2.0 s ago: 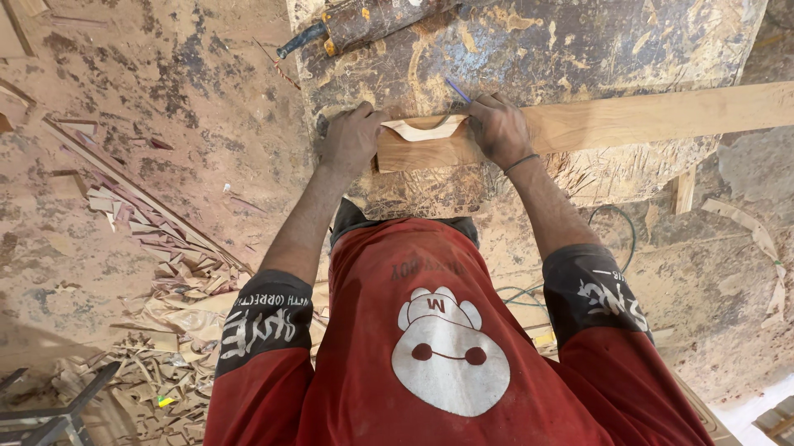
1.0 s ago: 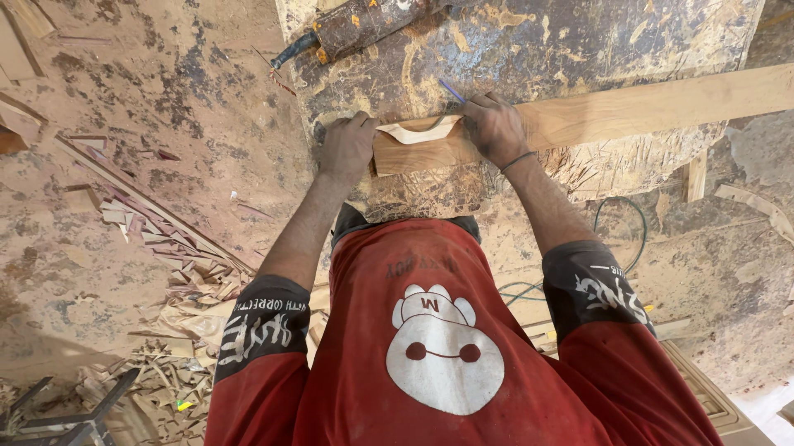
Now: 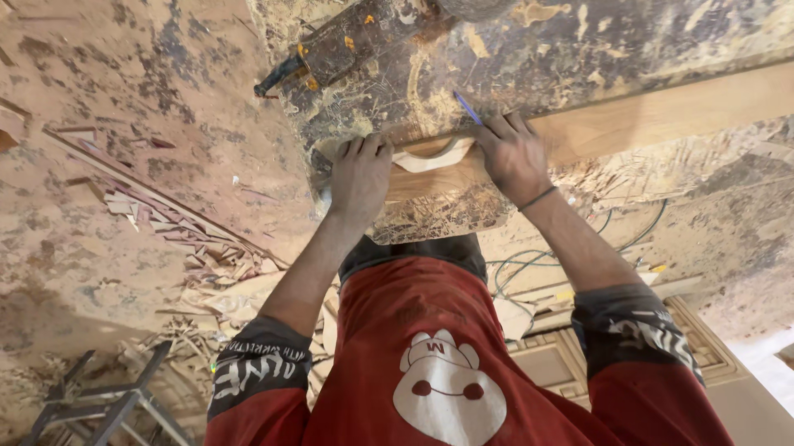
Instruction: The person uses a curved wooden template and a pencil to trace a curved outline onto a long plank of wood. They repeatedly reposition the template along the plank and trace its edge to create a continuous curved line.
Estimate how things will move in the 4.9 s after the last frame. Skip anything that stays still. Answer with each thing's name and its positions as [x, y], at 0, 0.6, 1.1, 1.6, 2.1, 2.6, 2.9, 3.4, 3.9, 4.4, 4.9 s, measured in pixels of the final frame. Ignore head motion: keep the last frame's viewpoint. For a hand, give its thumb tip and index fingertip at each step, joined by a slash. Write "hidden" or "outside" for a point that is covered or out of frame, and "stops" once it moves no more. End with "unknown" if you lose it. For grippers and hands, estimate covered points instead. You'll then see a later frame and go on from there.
curved pale wooden template: [432, 162] [430, 160] [441, 166] [431, 167] [432, 168] [454, 173] [450, 178] [455, 174] [444, 177] [428, 178] [427, 175]
blue pencil: [469, 109] [471, 106] [472, 115] [473, 115] [478, 120] [485, 125] [483, 132] [569, 185] [374, 224] [358, 149] [337, 148]
left hand: [381, 162]/[385, 147] [389, 164]/[377, 153] [424, 180]/[420, 152] [445, 199]/[446, 172] [443, 192]/[445, 170] [449, 169]/[472, 162] [438, 163]/[453, 160] [431, 183]/[470, 162] [427, 182]/[461, 167] [424, 168]/[438, 164] [400, 173]/[431, 160]
right hand: [486, 140]/[471, 130] [483, 136]/[470, 124] [486, 145]/[475, 137] [487, 146]/[476, 137] [490, 150]/[477, 142] [494, 154]/[496, 151] [491, 159]/[489, 155] [556, 189]/[555, 180] [383, 257]/[378, 240] [348, 187]/[352, 158] [342, 184]/[347, 163]

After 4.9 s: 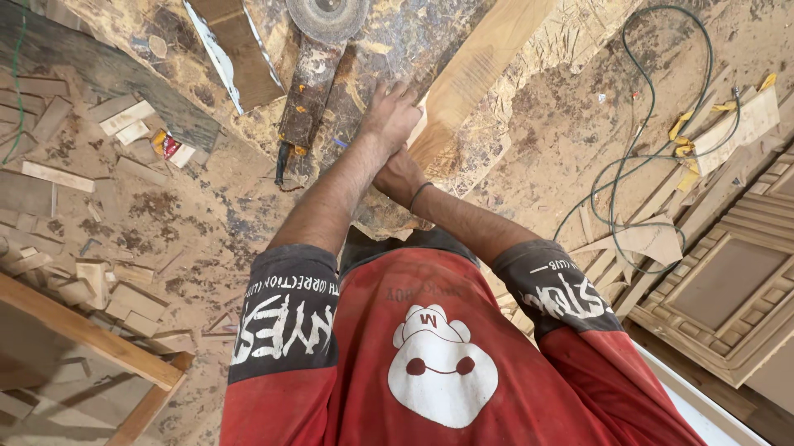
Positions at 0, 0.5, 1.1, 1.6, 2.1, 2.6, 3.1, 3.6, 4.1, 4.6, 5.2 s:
blue pencil: [341, 144] [392, 123] [454, 98] [449, 109] [453, 98] [447, 138] [443, 146] [410, 178] [400, 182] [404, 177] [416, 167]
right hand: [362, 165]/[355, 150] [395, 221]/[376, 201] [453, 95]/[450, 91] [444, 107]/[438, 101] [451, 95]/[446, 91] [441, 135]/[440, 124] [441, 147]/[438, 134] [407, 182]/[405, 167] [389, 181]/[382, 169] [394, 176]/[386, 165] [418, 172]/[412, 160]

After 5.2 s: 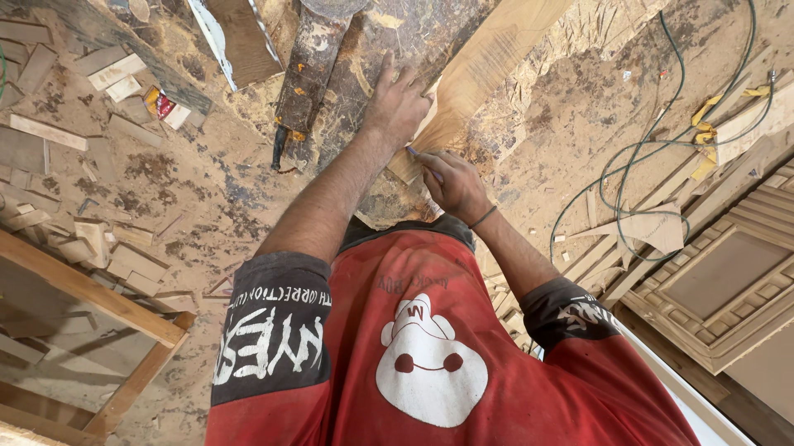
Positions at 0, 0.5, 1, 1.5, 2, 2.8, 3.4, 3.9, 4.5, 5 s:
curved pale wooden template: [427, 116] [425, 115] [428, 115] [428, 114] [428, 113] [426, 115] [428, 116] [434, 113] [436, 110] [442, 101]
blue pencil: [423, 165] [452, 129] [418, 169] [401, 177] [411, 170] [464, 121] [470, 104] [482, 114] [486, 73] [495, 64]
left hand: [409, 111]/[421, 100] [405, 125]/[426, 96] [407, 140]/[428, 97] [405, 128]/[424, 97] [407, 137]/[428, 94] [409, 138]/[430, 94] [412, 139]/[429, 100] [419, 135]/[438, 95] [418, 136]/[434, 97] [421, 108]/[420, 104]
right hand: [424, 171]/[419, 157] [449, 131]/[447, 120] [413, 168]/[410, 153] [393, 176]/[389, 161] [402, 169]/[396, 155] [461, 121]/[457, 113] [468, 102]/[463, 99] [477, 114]/[470, 105] [482, 73]/[474, 68] [493, 65]/[488, 57]

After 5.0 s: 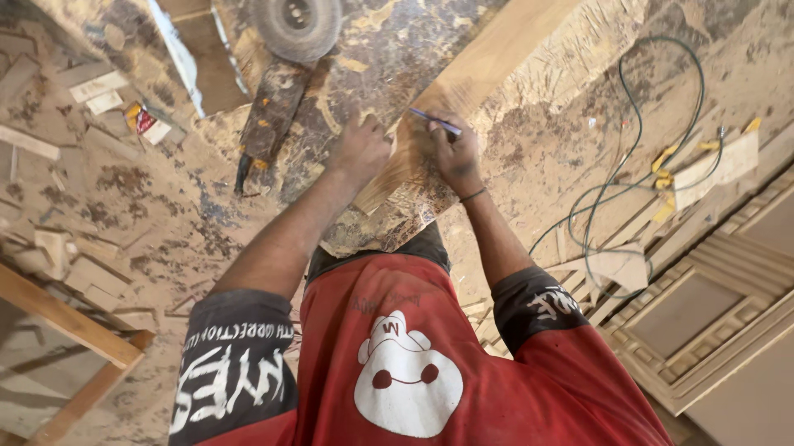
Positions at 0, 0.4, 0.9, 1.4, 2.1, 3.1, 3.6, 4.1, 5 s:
curved pale wooden template: [391, 149] [400, 131] [412, 106] [414, 115] [404, 123] [402, 104] [399, 101] [399, 105] [399, 98]
blue pencil: [435, 121] [413, 93] [399, 60] [412, 72] [407, 77] [409, 54] [378, 78] [402, 72] [368, 72]
left hand: [371, 154]/[370, 150] [371, 171]/[372, 150] [396, 141]/[393, 132] [391, 123]/[389, 104] [394, 137]/[368, 139] [423, 96]/[379, 120] [423, 93]/[369, 118] [419, 99]/[372, 121] [418, 94]/[366, 118]
right hand: [433, 123]/[429, 115] [408, 91]/[398, 88] [393, 67]/[383, 71] [416, 96]/[411, 81] [414, 102]/[407, 87] [417, 72]/[405, 65] [376, 81]/[372, 92] [402, 80]/[396, 86] [364, 73]/[363, 82]

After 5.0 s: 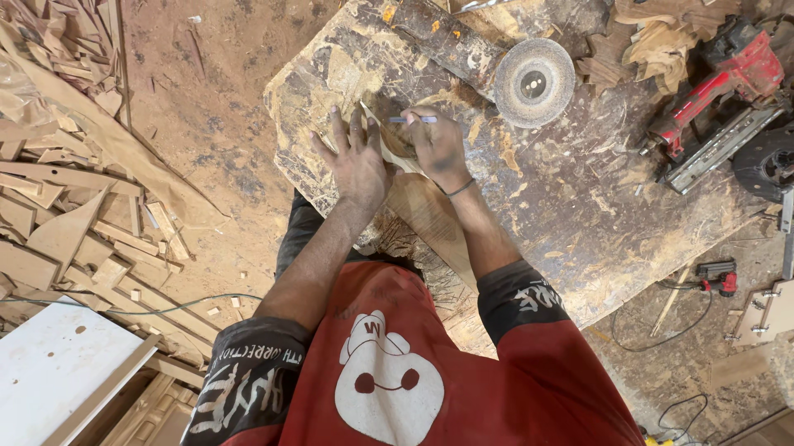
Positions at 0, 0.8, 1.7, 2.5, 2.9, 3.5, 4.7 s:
curved pale wooden template: [388, 152] [391, 157] [385, 163] [383, 234] [358, 327] [437, 281] [445, 233]
blue pencil: [412, 120] [430, 130] [470, 197] [433, 255] [400, 344] [483, 297] [486, 241]
left hand: [392, 171]/[369, 116] [385, 174]/[367, 117] [393, 179]/[365, 129] [372, 241]/[346, 202] [331, 325]/[330, 289] [413, 247]/[429, 246] [427, 248]/[426, 228]
right hand: [411, 116]/[403, 115] [427, 134]/[434, 148] [468, 197]/[456, 193] [419, 260]/[423, 251] [388, 348]/[390, 343] [469, 300]/[470, 295] [475, 252]/[475, 238]

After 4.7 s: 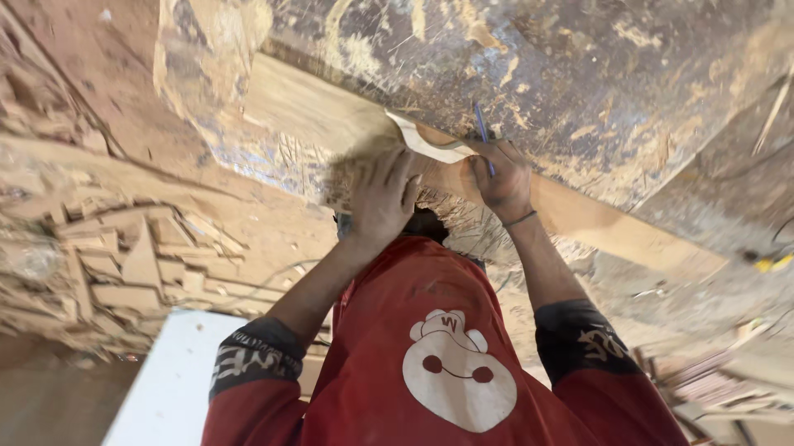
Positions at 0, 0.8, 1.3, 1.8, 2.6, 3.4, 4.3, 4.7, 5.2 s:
curved pale wooden template: [431, 150] [444, 146] [445, 146] [445, 144] [452, 138] [450, 137] [445, 131] [449, 138] [450, 141]
blue pencil: [485, 139] [492, 133] [493, 132] [494, 135] [545, 133] [481, 86] [437, 86] [473, 118] [490, 137]
left hand: [417, 176]/[407, 152] [443, 164]/[422, 137] [446, 170]/[423, 137] [457, 159]/[431, 136] [465, 147]/[434, 132] [469, 154]/[441, 135] [465, 153]/[438, 130] stops
right hand: [477, 158]/[470, 142] [481, 150]/[479, 138] [482, 150]/[481, 139] [487, 154]/[482, 141] [530, 133]/[523, 128] [467, 115]/[464, 100] [435, 110]/[425, 101] [479, 117]/[465, 115] [490, 138]/[486, 135]

